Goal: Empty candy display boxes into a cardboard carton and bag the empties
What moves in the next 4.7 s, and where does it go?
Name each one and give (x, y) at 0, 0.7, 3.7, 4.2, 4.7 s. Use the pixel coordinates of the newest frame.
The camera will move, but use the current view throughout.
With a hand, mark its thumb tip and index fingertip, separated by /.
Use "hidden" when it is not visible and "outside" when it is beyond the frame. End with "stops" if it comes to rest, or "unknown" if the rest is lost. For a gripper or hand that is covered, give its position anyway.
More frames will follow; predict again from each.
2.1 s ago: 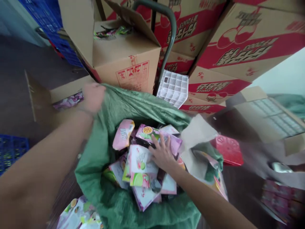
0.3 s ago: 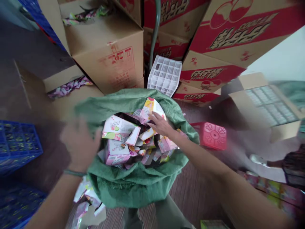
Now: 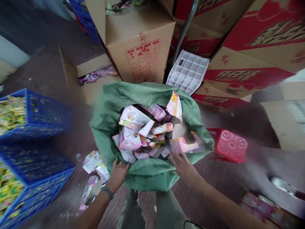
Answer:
green woven sack: (148, 137) (153, 135) (155, 133) stops
bunch of flattened candy boxes and wrappers: (94, 178) (94, 178) hidden hidden (141, 148)
left hand: (126, 170)/(131, 164) (112, 211)/(115, 192) unknown
right hand: (173, 165)/(170, 159) (147, 205)/(143, 195) unknown

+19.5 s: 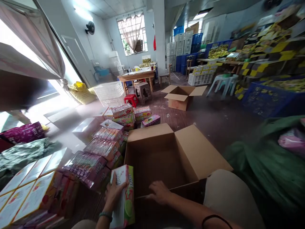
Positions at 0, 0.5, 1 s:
large open brown cardboard carton: (160, 164) (157, 169) (160, 172)
green and pink candy display box: (122, 196) (128, 190) (137, 182)
right hand: (148, 196)/(149, 187) (186, 166)/(187, 166) (175, 167)/(185, 161)

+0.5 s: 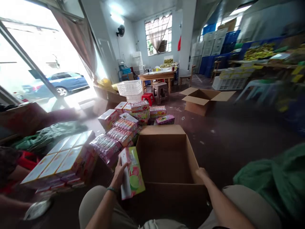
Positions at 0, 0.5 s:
green and pink candy display box: (137, 173) (146, 166)
right hand: (195, 170)/(196, 171) (183, 166)/(195, 164)

